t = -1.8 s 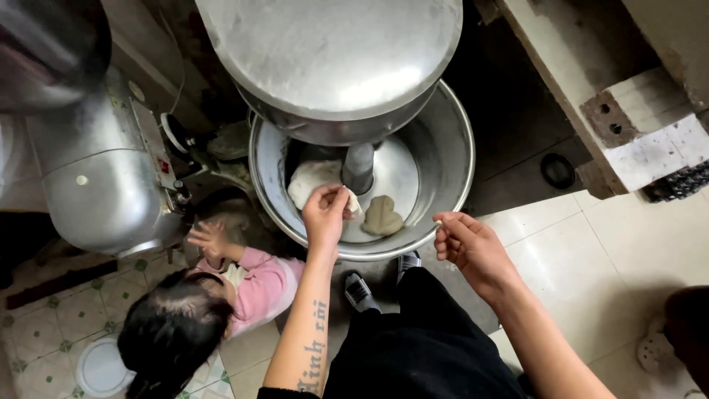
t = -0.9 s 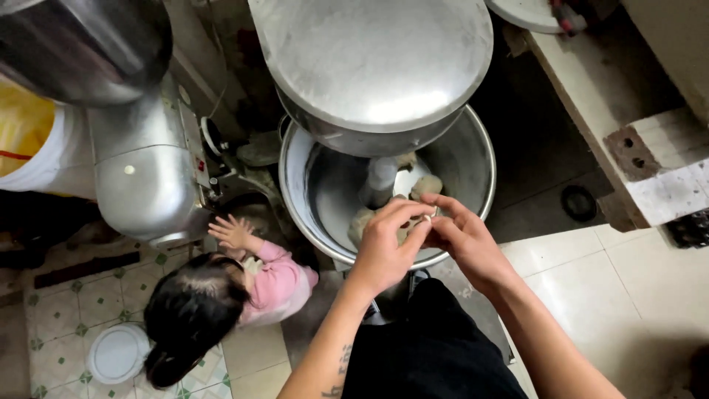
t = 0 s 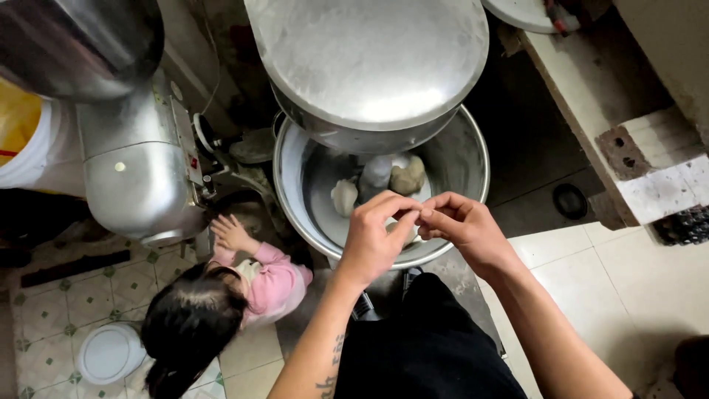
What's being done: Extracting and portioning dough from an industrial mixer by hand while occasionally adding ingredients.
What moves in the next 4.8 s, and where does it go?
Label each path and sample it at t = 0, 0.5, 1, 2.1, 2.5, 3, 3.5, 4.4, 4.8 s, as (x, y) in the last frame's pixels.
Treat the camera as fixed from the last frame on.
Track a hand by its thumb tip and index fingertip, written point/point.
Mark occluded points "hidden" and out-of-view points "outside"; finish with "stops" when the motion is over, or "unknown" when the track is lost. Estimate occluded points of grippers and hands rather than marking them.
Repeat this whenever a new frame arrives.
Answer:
tiny white dough ball: (422, 207) (422, 209) (430, 206) (438, 200) (442, 203) (442, 208) (435, 207) stops
left hand: (416, 211)/(425, 207) (419, 207)/(429, 204) (424, 210)/(434, 209) (435, 200)/(437, 201) (443, 207)/(442, 207) (439, 211)/(442, 209) (433, 210)/(435, 208) (432, 210)/(435, 210) (429, 211)/(429, 212)
right hand: (422, 211)/(421, 208) (424, 208)/(422, 207) (428, 211)/(426, 206) (441, 201)/(434, 198) (442, 201)/(435, 200) (443, 205)/(438, 206) (437, 203)/(431, 205) stops

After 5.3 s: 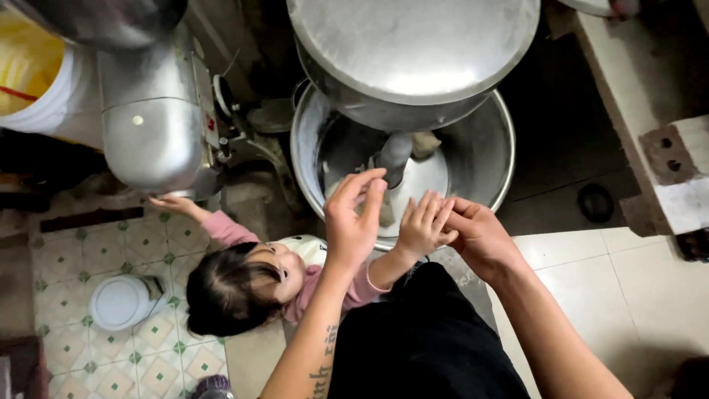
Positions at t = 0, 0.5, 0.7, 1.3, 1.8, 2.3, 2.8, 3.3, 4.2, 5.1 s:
small white dough piece: hidden hidden hidden hidden hidden hidden (435, 201) (426, 184) (446, 184) (417, 225)
left hand: (377, 181)/(384, 172) (343, 185)/(346, 176) (346, 184)/(350, 177) (361, 207)/(363, 202) (343, 244)/(349, 239) (350, 251)/(355, 246) (367, 245)/(370, 240) (411, 196)/(409, 182) (442, 187)/(446, 185) (378, 198)/(387, 197)
right hand: (435, 210)/(429, 209) (410, 217)/(395, 242) (392, 225)/(388, 251) (397, 210)/(398, 213) (373, 216)/(377, 225) (402, 208)/(409, 208) (446, 210)/(446, 213) (439, 184)/(424, 186) (449, 188)/(464, 178) (416, 220)/(414, 230)

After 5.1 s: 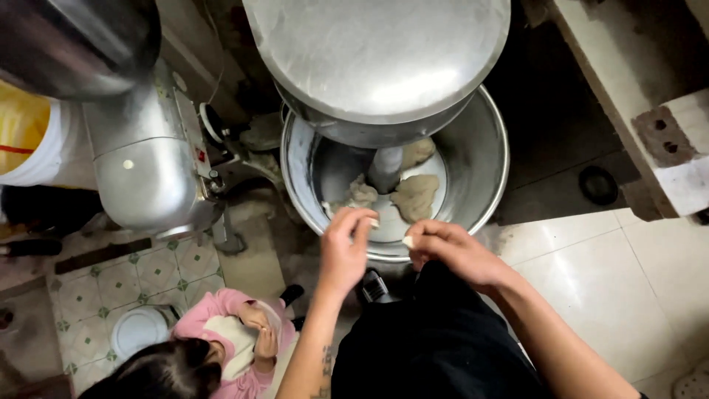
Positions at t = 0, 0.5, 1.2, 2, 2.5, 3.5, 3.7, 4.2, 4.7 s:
small white dough piece: (409, 241) (443, 209) (418, 226) (426, 237) (422, 238) (432, 219) (431, 216) (438, 226) (438, 232)
left hand: (367, 216)/(376, 215) (365, 198)/(362, 180) (419, 231)/(420, 224) (422, 238)/(429, 238) (419, 238)/(427, 238) (427, 221)/(434, 217) (425, 218)/(430, 216) (436, 232)/(438, 227) (435, 240)/(439, 235)
right hand: (408, 236)/(407, 246) (447, 207)/(443, 205) (417, 227)/(418, 213) (428, 238)/(427, 234) (423, 238)/(422, 232) (438, 214)/(432, 208) (435, 216)/(431, 207) (441, 217)/(436, 213) (438, 227)/(436, 226)

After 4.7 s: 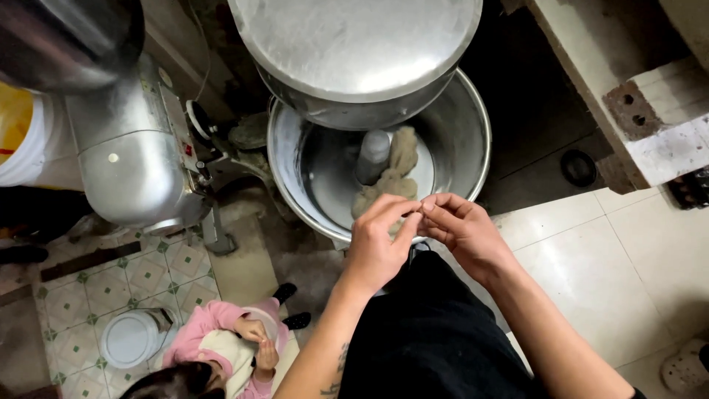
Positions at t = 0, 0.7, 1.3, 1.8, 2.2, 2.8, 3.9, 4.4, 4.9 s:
left hand: (419, 213)/(422, 207) (420, 209)/(422, 208) (428, 209)/(423, 197) (419, 208)/(422, 206) (419, 211)/(417, 209) (415, 215)/(416, 213) (415, 204)/(417, 203) (419, 199)/(419, 199) (420, 198)/(422, 198)
right hand: (422, 203)/(421, 204) (426, 204)/(421, 205) (430, 197)/(423, 193) (426, 200)/(420, 202) (423, 201)/(417, 199) (421, 205)/(416, 205) (424, 196)/(417, 194) (430, 191)/(418, 197) (429, 193)/(420, 197)

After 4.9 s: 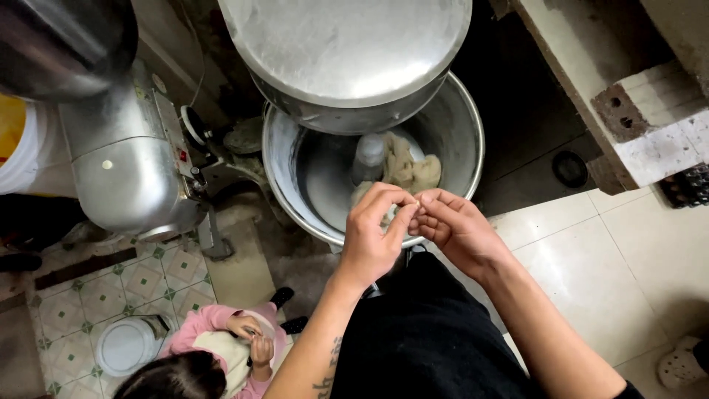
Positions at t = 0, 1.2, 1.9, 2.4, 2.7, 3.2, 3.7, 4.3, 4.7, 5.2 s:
left hand: (412, 203)/(414, 203) (409, 201)/(407, 205) (401, 198)/(411, 198) (417, 208)/(422, 195) (415, 210)/(418, 200) (359, 211)/(358, 229) (372, 196)/(373, 217) (429, 246)/(399, 221) (332, 221)/(329, 209) (346, 275)/(357, 265)
right hand: (422, 197)/(413, 202) (421, 199)/(410, 198) (423, 198)/(417, 194) (423, 198)/(415, 194) (423, 197)/(411, 193) (431, 207)/(431, 211) (457, 201)/(457, 219) (395, 212)/(381, 213) (348, 254)/(345, 238) (384, 216)/(387, 221)

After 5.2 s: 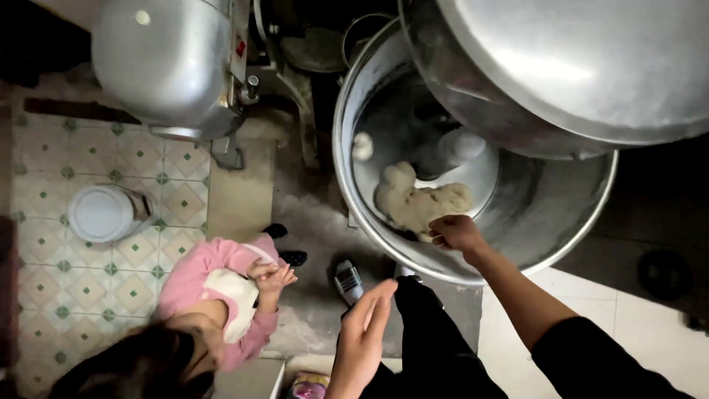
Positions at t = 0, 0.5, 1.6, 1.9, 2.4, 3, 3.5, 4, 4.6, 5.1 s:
ragged white dough piece: hidden hidden hidden hidden hidden (521, 277) (520, 259) (550, 240) (546, 260) (545, 270)
left hand: (385, 298)/(396, 283) (384, 279)/(396, 274) (391, 279)/(405, 279) (390, 283)/(400, 284) (423, 279)/(430, 277) (524, 286)/(525, 285) (528, 251)/(526, 244) (477, 218)/(471, 206) (458, 214)/(455, 212) (448, 207)/(458, 195)
right hand: (432, 223)/(430, 229) (416, 211)/(414, 216) (425, 197)/(429, 195) (435, 207)/(430, 194) (439, 227)/(449, 245) (534, 275)/(535, 233) (535, 257)/(519, 257) (575, 250)/(545, 238) (547, 269)/(540, 251) (554, 280)/(537, 257)

